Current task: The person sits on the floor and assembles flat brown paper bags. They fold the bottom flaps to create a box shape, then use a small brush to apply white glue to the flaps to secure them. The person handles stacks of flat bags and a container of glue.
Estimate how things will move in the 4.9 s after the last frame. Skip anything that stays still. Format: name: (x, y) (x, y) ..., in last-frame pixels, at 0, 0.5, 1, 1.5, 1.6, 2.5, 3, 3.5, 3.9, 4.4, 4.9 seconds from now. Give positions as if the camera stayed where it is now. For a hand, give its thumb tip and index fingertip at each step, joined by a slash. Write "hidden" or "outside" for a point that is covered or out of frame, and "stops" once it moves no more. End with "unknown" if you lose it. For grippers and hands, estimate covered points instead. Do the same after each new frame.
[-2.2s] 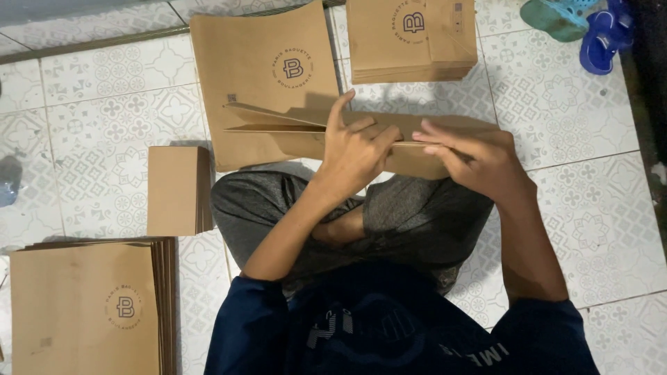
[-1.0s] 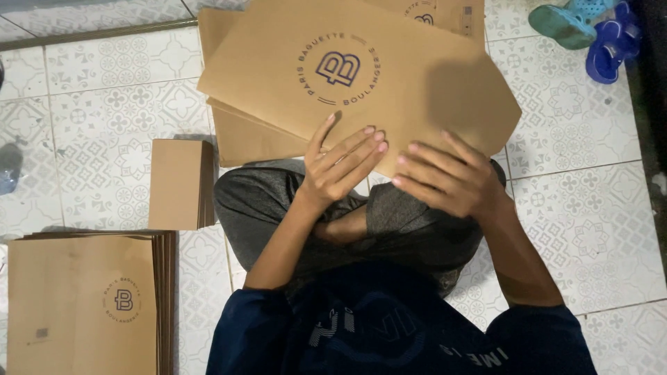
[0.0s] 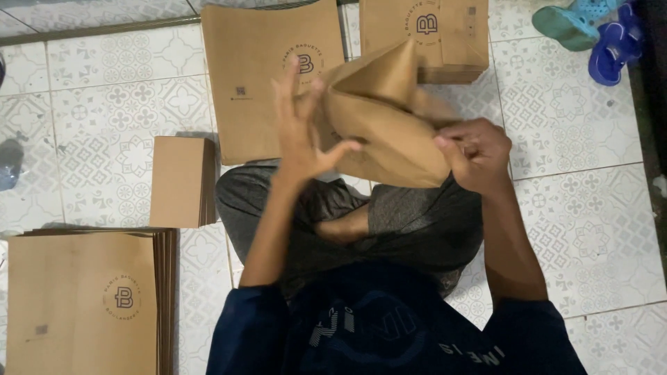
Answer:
brown paper bag with logo: (375, 120) (382, 129) (358, 119) (350, 138) (351, 138) (348, 140) (351, 151) (341, 117) (359, 87) (314, 148) (317, 142)
left hand: (365, 148)/(318, 82) (341, 195)/(342, 119) (375, 169)/(341, 107) (386, 177)/(381, 124) (383, 174)/(377, 124) (382, 169)/(372, 126) (379, 166)/(377, 142) (376, 135)/(388, 110) (358, 151)/(369, 168) (317, 159)/(314, 156) (338, 165)/(332, 168)
right hand: (442, 135)/(441, 138) (463, 157)/(474, 158) (430, 169)/(453, 129) (393, 155)/(392, 126) (397, 150)/(396, 144) (380, 168)/(394, 140) (389, 159)/(383, 151) (437, 102)/(433, 102) (438, 86)/(423, 82) (444, 73)/(429, 69) (364, 165)/(355, 161)

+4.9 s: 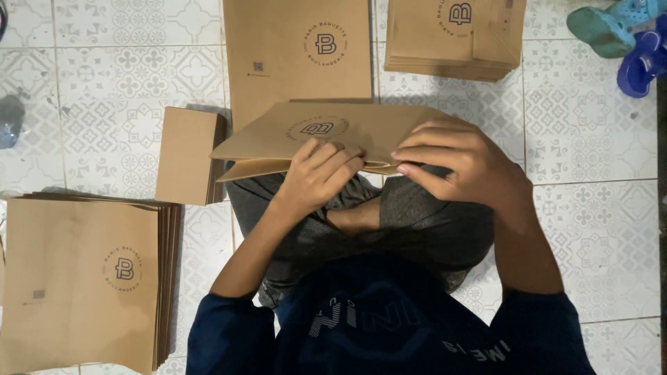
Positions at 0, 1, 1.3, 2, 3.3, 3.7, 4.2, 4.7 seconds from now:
brown paper bag with logo: (349, 135) (364, 135) (363, 129) (362, 128) (364, 123) (345, 146) (367, 154) (354, 143)
left hand: (368, 161)/(360, 164) (382, 173)/(376, 144) (401, 171)/(390, 128) (417, 177)/(398, 114) (390, 157)/(426, 141) (394, 152)/(417, 140) (397, 222)/(395, 144) (387, 166)/(390, 129)
right hand: (396, 164)/(389, 160) (416, 155)/(416, 139) (393, 163)/(405, 115) (415, 131)/(434, 116) (443, 134)/(442, 132) (446, 134)/(434, 136) (465, 118)/(463, 117) (442, 166)/(453, 150)

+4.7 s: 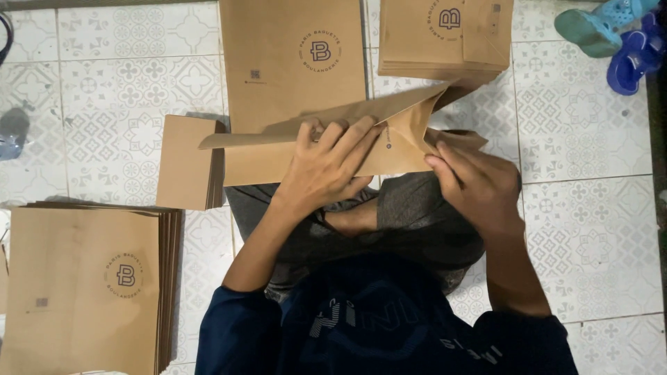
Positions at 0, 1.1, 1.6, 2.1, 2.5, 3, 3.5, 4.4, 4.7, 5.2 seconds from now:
brown paper bag with logo: (344, 141) (349, 149) (350, 149) (344, 149) (340, 146) (357, 150) (362, 73) (303, 25) (297, 57) (310, 66)
left hand: (375, 162)/(377, 126) (390, 177)/(386, 145) (384, 178)/(392, 143) (380, 180)/(386, 147) (381, 174)/(371, 159) (390, 149)/(381, 148) (369, 134)/(347, 105) (227, 79)/(253, 64) (287, 99)/(272, 75) (299, 118)/(296, 95)
right hand: (430, 161)/(439, 145) (410, 153)/(411, 144) (410, 156)/(407, 149) (409, 162)/(406, 152) (398, 163)/(419, 130) (410, 154)/(404, 142) (489, 83)/(474, 109) (291, 125)/(290, 69) (312, 90)/(308, 72) (327, 113)/(323, 95)

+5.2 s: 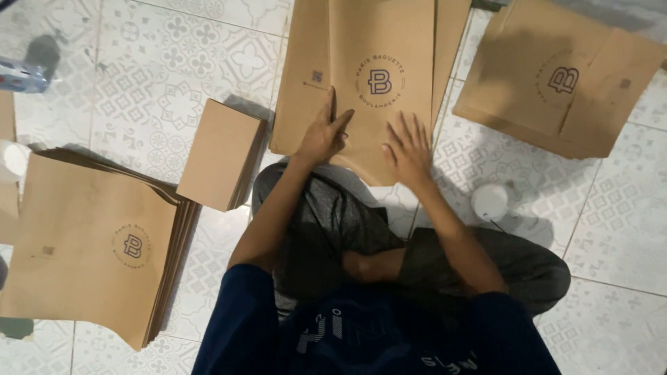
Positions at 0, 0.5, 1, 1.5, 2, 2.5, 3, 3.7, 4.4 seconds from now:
brown paper bag with logo: (380, 85) (383, 87) (382, 88) (386, 88) (390, 77) (388, 73) (387, 76) (388, 83) (397, 72)
left hand: (348, 136)/(353, 111) (349, 139)/(353, 108) (337, 138)/(350, 106) (356, 157)/(353, 118) (340, 118)/(345, 112) (341, 116)/(342, 111) (336, 111)/(336, 113) (353, 148)/(339, 111) (372, 126)/(366, 102)
right hand: (382, 146)/(384, 124) (345, 149)/(338, 126) (357, 179)/(341, 161) (378, 182)/(375, 162) (352, 131)/(351, 128) (343, 137)/(344, 128) (353, 164)/(352, 141) (401, 143)/(398, 126) (395, 130)/(398, 104)

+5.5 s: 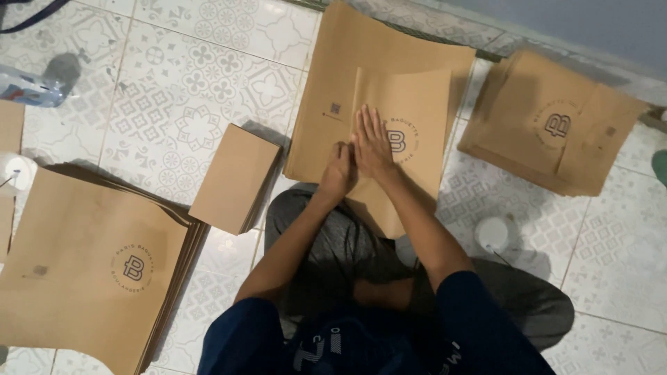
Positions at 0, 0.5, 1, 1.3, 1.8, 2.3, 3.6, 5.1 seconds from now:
brown paper bag with logo: (398, 148) (397, 147) (393, 148) (392, 149) (393, 146) (394, 149) (401, 138) (399, 126)
left hand: (355, 165)/(353, 149) (378, 173)/(382, 160) (390, 201)/(392, 162) (389, 201)/(395, 164) (390, 200)/(397, 163) (387, 201)/(393, 161) (356, 194)/(373, 171) (374, 141)/(375, 126)
right hand: (353, 136)/(356, 111) (361, 101)/(364, 78) (399, 164)/(409, 140) (405, 117)/(418, 97) (413, 81)/(426, 61) (397, 178)/(407, 149) (430, 195)/(410, 178) (431, 139)/(434, 127)

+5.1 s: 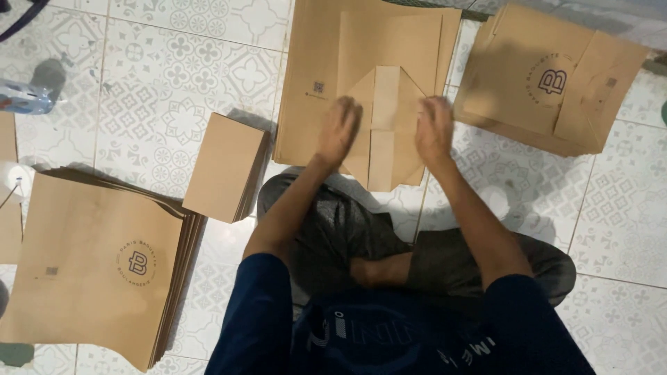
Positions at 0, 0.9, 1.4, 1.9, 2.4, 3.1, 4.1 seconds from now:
brown paper bag with logo: (386, 102) (385, 102) (385, 100) (385, 99) (384, 97) (384, 93) (349, 116)
left hand: (362, 120)/(361, 104) (358, 130)/(358, 111) (364, 131)/(360, 106) (388, 127)/(374, 97) (370, 117)/(369, 95) (372, 108)/(378, 80) (241, 232)/(228, 210)
right hand: (419, 112)/(421, 99) (382, 130)/(401, 101) (411, 126)/(409, 100) (386, 151)/(398, 129) (387, 116)/(394, 90) (362, 137)/(372, 110) (260, 165)/(267, 146)

